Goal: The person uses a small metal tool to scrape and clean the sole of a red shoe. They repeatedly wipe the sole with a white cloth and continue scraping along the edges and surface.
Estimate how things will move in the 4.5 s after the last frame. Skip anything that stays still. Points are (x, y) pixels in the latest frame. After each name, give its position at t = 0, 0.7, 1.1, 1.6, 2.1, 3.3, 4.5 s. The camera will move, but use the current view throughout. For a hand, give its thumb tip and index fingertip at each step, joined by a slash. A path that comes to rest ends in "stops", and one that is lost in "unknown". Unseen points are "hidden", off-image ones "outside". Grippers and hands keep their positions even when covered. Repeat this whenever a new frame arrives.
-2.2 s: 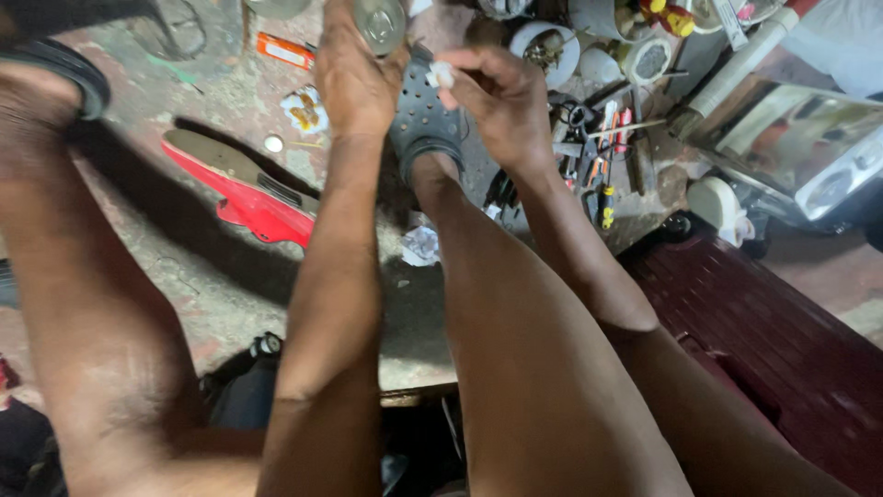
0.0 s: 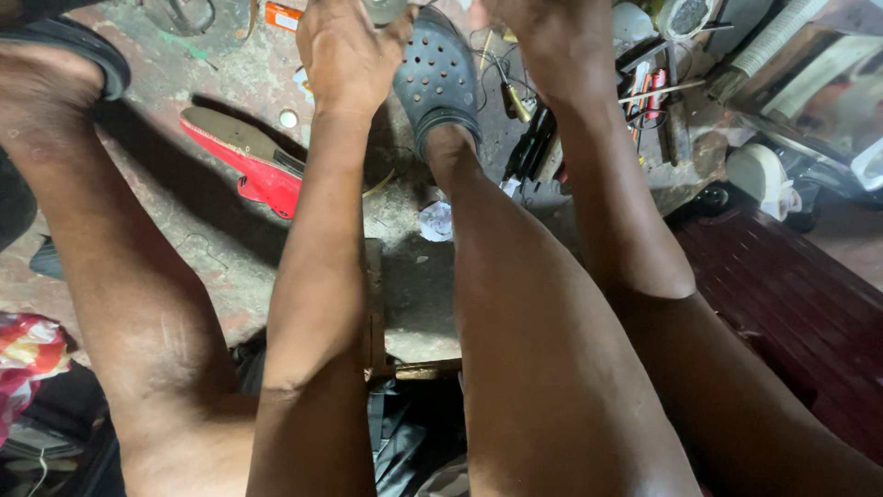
red shoe: (248, 159) (248, 159) (248, 159) (274, 150) (244, 217) outside outside
small white cloth: hidden (481, 56) (476, 58) (489, 104) (697, 289) outside outside
left hand: (405, 14)/outside (417, 19)/outside (411, 27)/outside (293, 190)/(308, 198) (255, 289)/(248, 262) outside outside
right hand: outside/(490, 10) (489, 57)/(485, 46) (491, 58)/(487, 48) (498, 99)/(490, 96) (699, 293)/(693, 295) outside outside

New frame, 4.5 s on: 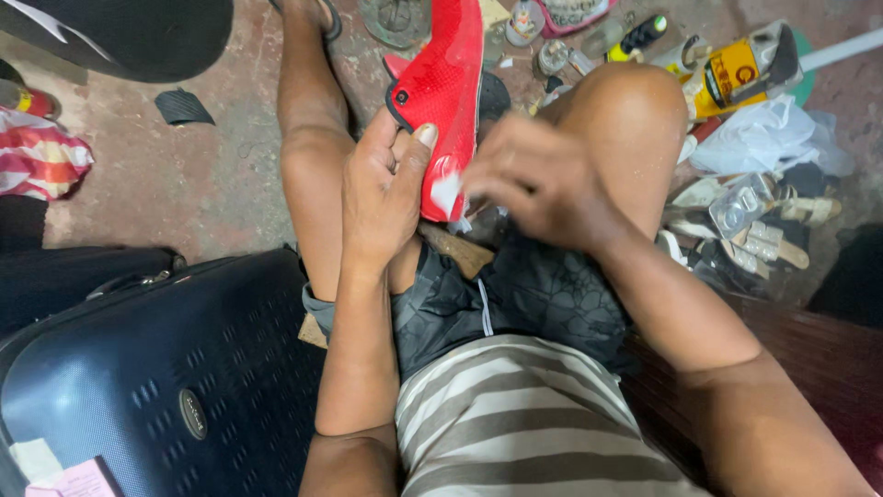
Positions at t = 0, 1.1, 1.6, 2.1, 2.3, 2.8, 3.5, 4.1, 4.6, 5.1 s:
red shoe: (441, 104) (449, 101) (453, 105) (453, 104) (457, 129) (455, 131) (472, 155) (474, 204) (449, 204) (441, 186)
small white cloth: (446, 191) (469, 139) (463, 187) (457, 168) (456, 184) (477, 167) (495, 149) (472, 173) (442, 220) (433, 201)
left hand: (430, 131)/(431, 95) (447, 156)/(451, 102) (439, 156)/(449, 103) (432, 141)/(445, 98) (427, 130)/(443, 99) (430, 167)/(431, 100) (474, 215)/(469, 157) (434, 138)/(461, 150) (400, 117)/(431, 109) (381, 126)/(418, 119)
right hand: (468, 180)/(468, 172) (488, 156)/(488, 144) (481, 175)/(479, 167) (484, 177)/(477, 159) (480, 179)/(473, 164) (499, 165)/(497, 150) (517, 147)/(513, 141) (489, 176)/(492, 164) (459, 225)/(456, 210) (456, 202)/(454, 192)

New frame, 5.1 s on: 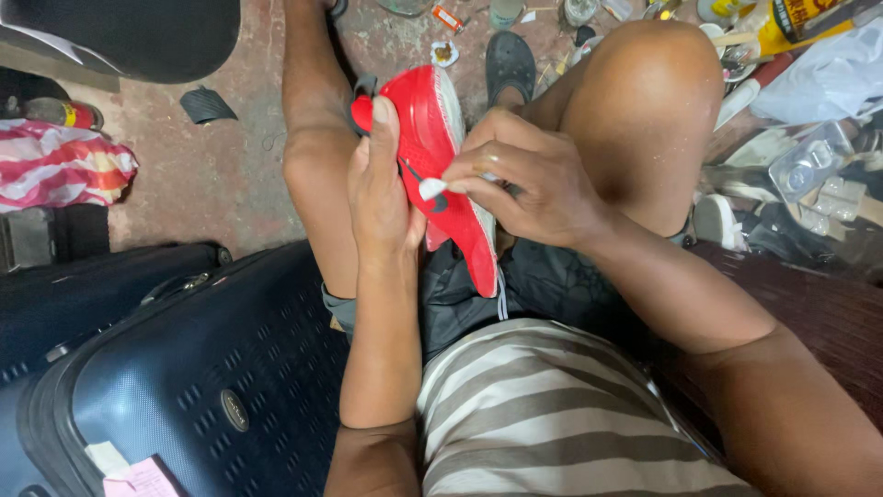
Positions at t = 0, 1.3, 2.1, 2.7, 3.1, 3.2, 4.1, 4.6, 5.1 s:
red shoe: (439, 173) (398, 100) (453, 15) (494, 61) (485, 97) (487, 97) stops
metal scissors: hidden hidden (629, 119) (734, 55) (687, 146) (669, 150) (664, 166) (666, 158) (665, 156)
left hand: (376, 110)/(416, 99) (363, 94)/(391, 98) (457, 67)/(452, 42) (505, 148)/(494, 122) (492, 154)/(496, 132) (497, 158)/(504, 141) (505, 156)/(514, 151) stops
right hand: (456, 188)/(453, 178) (598, 128)/(618, 106) (609, 120)/(629, 116) (721, 50)/(722, 53) (601, 156)/(634, 142) (581, 168)/(618, 148) (576, 188)/(605, 168) (581, 177)/(602, 163) (581, 175)/(599, 159)

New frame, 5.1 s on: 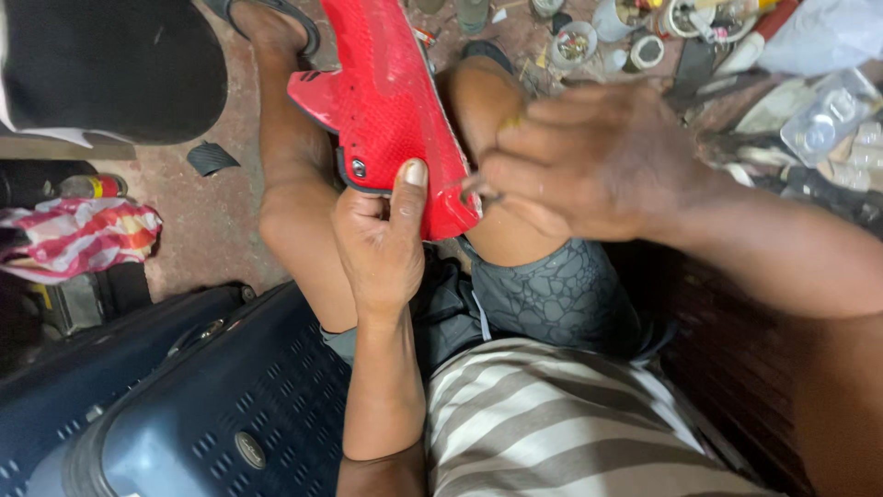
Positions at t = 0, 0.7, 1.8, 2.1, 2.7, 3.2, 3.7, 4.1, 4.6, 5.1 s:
left hand: (415, 168)/(427, 158) (408, 158)/(419, 148) (408, 144)/(422, 145) (402, 133)/(419, 131) (400, 112)/(419, 104) (397, 116)/(414, 111) (410, 130)/(419, 138) (413, 126)/(421, 125) stops
right hand: (491, 181)/(500, 163) (499, 184)/(508, 164) (492, 189)/(495, 169) (492, 189)/(499, 170) (487, 200)/(504, 178) (478, 197)/(502, 169) (491, 185)/(520, 164) (481, 192)/(514, 166) (480, 182)/(499, 161) (487, 203)/(504, 179)

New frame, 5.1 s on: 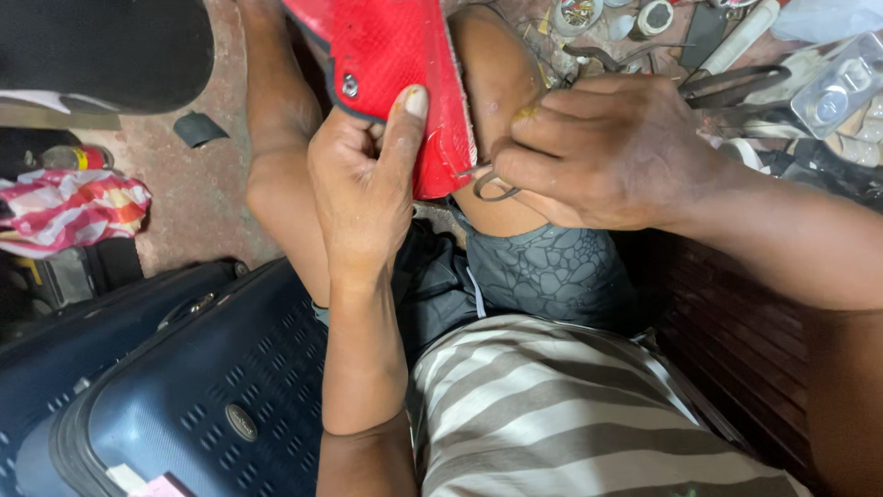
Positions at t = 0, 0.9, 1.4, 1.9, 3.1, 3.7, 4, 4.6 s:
metal scissors: (586, 135) (574, 123) (579, 133) (581, 117) (577, 107) (576, 106) (582, 116) (579, 121)
left hand: (414, 96)/(422, 91) (409, 98)/(419, 88) (398, 77)/(415, 63) (392, 82)/(411, 67) (399, 109)/(401, 90) (407, 112)/(407, 96) (410, 107)/(411, 90) (402, 101)/(402, 80)
right hand: (495, 180)/(515, 154) (484, 174)/(504, 141) (486, 179)/(505, 154) (501, 163)/(524, 140) (488, 149)/(518, 125) (492, 154)/(524, 124) (492, 164)/(522, 137) (480, 170)/(506, 143)

